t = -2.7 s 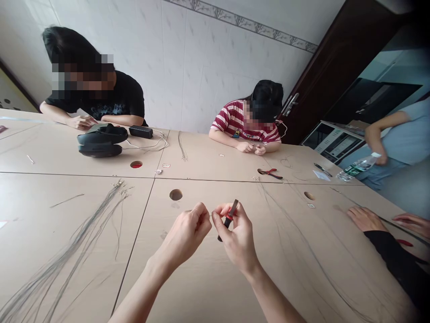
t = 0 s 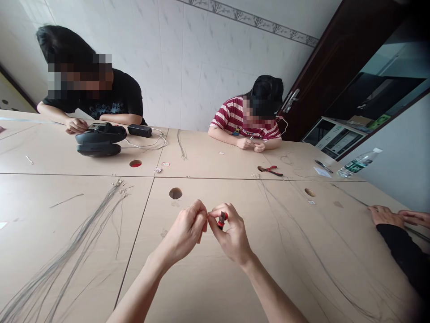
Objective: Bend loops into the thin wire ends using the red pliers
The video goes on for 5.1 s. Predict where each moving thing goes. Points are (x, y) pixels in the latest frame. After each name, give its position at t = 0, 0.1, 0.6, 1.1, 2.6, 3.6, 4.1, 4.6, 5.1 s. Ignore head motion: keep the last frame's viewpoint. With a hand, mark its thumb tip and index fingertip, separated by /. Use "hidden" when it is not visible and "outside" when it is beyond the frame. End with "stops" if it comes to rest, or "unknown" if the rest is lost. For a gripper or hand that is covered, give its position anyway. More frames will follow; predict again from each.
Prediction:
red and black pliers: (222, 221) (222, 220) (220, 234) (215, 222) (211, 219) (212, 220) (211, 221) (212, 220) (215, 220)
thin wire strand: (208, 214) (207, 213) (201, 209) (202, 206) (203, 203) (206, 217) stops
left hand: (202, 212)/(203, 225) (202, 211)/(202, 223) (195, 211)/(194, 218) (197, 209)/(194, 215) (202, 210)/(197, 216) (203, 214)/(185, 226) (198, 217)/(182, 229) (197, 217)/(181, 231) (201, 215)/(186, 227)
right hand: (212, 216)/(213, 223) (210, 217)/(212, 222) (215, 248)/(211, 220) (217, 241)/(213, 212) (212, 235)/(207, 222) (212, 236)/(210, 230) (212, 237)/(209, 229) (214, 235)/(211, 229) (216, 233)/(213, 225)

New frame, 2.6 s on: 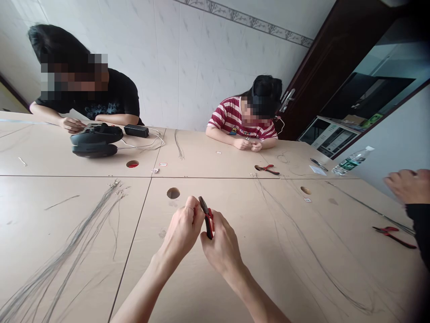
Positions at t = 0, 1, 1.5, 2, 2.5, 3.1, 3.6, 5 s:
thin wire strand: (200, 203) (203, 216) (201, 216) (201, 216) (203, 215) (199, 214) (195, 232) (202, 211)
left hand: (199, 209)/(194, 215) (200, 213)/(182, 226) (195, 216)/(179, 229) (194, 216)/(178, 230) (198, 214)/(183, 227) (195, 214)/(188, 229) (198, 212)/(200, 207) (202, 207)/(200, 217)

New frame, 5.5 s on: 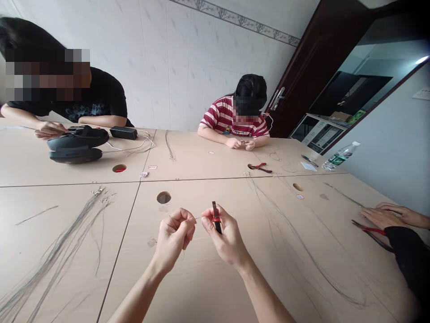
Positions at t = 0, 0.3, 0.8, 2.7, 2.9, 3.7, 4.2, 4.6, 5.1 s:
red and black pliers: (216, 218) (215, 221) (218, 219) (227, 212) (224, 213) (217, 217) stops
thin wire strand: (188, 235) (190, 238) (197, 217) (171, 268) (175, 275) (170, 274) (175, 263) (169, 251) (174, 236)
left hand: (193, 219)/(189, 228) (195, 220)/(191, 230) (183, 210)/(187, 206) unknown
right hand: (205, 218)/(204, 219) (202, 219)/(205, 227) (206, 217)/(208, 224) (218, 211)/(220, 217) (215, 212)/(218, 219) (208, 215)/(211, 222) (211, 213)/(214, 220) stops

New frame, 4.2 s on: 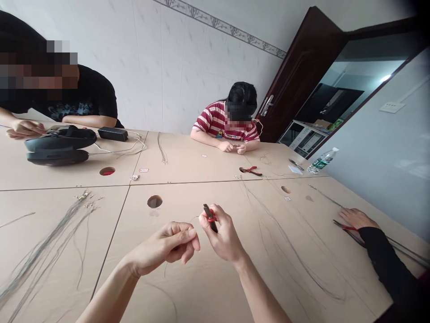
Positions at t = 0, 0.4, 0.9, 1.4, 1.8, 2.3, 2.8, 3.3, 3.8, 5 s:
red and black pliers: (211, 218) (211, 219) (211, 219) (208, 222) (204, 224) (206, 221) (206, 224) (203, 227) (190, 216) (211, 210)
thin wire strand: (165, 269) (160, 257) (165, 241) (166, 240) (169, 244) (164, 263) (161, 270) (157, 279) (151, 213) (192, 229)
left hand: (197, 227)/(196, 252) (195, 218)/(186, 234) (173, 222)/(183, 212) (176, 212)/(180, 217) (174, 200)/(189, 221) (185, 217)/(183, 243) (191, 227)/(184, 250) (187, 221)/(198, 242) (103, 188)/(99, 231) (193, 231)/(188, 282)
right hand: (203, 216)/(206, 223) (204, 219)/(207, 225) (204, 219)/(208, 226) (201, 221)/(205, 227) (196, 224)/(201, 230) (199, 222)/(203, 229) (197, 223)/(202, 231) (192, 227)/(197, 236) (174, 216)/(179, 227) (196, 207)/(199, 217)

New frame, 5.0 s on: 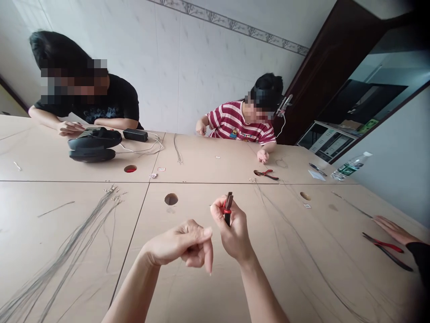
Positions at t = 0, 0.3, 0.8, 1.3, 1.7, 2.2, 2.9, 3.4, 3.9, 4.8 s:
red and black pliers: (228, 210) (219, 218) (216, 223) (216, 223) (217, 222) (217, 222) (218, 223) (217, 224) (219, 224) (221, 214)
thin wire strand: (210, 226) (185, 208) (184, 206) (173, 206) (171, 209) (173, 210) stops
left hand: (211, 227)/(206, 275) (163, 196)/(154, 233) (183, 198)/(187, 222) (192, 227)/(196, 214) (198, 217)/(195, 222) (199, 216)/(197, 224) (199, 222)/(199, 218) (195, 215)/(195, 222) (197, 214)/(197, 223) (196, 217)/(199, 223)
right hand: (214, 206)/(217, 215) (205, 213)/(210, 225) (203, 218)/(207, 227) (203, 219)/(209, 229) (203, 219)/(207, 228) (203, 220)/(207, 228) (211, 222)/(209, 225) (210, 223)/(209, 226) (209, 222)/(209, 226) (205, 215)/(210, 226)

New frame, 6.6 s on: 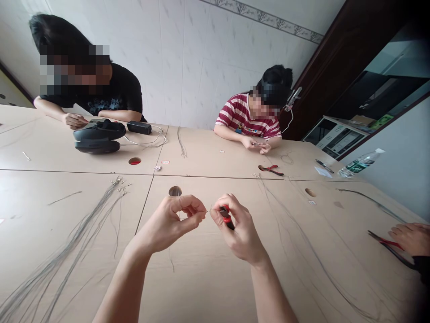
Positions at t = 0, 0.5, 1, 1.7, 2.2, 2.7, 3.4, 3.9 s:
left hand: (201, 216)/(203, 220) (203, 209)/(206, 212) (201, 211)/(203, 217) (204, 216)/(209, 212) (203, 210)/(207, 211) (201, 211)/(208, 215) (200, 212)/(206, 218) (207, 214)/(205, 220)

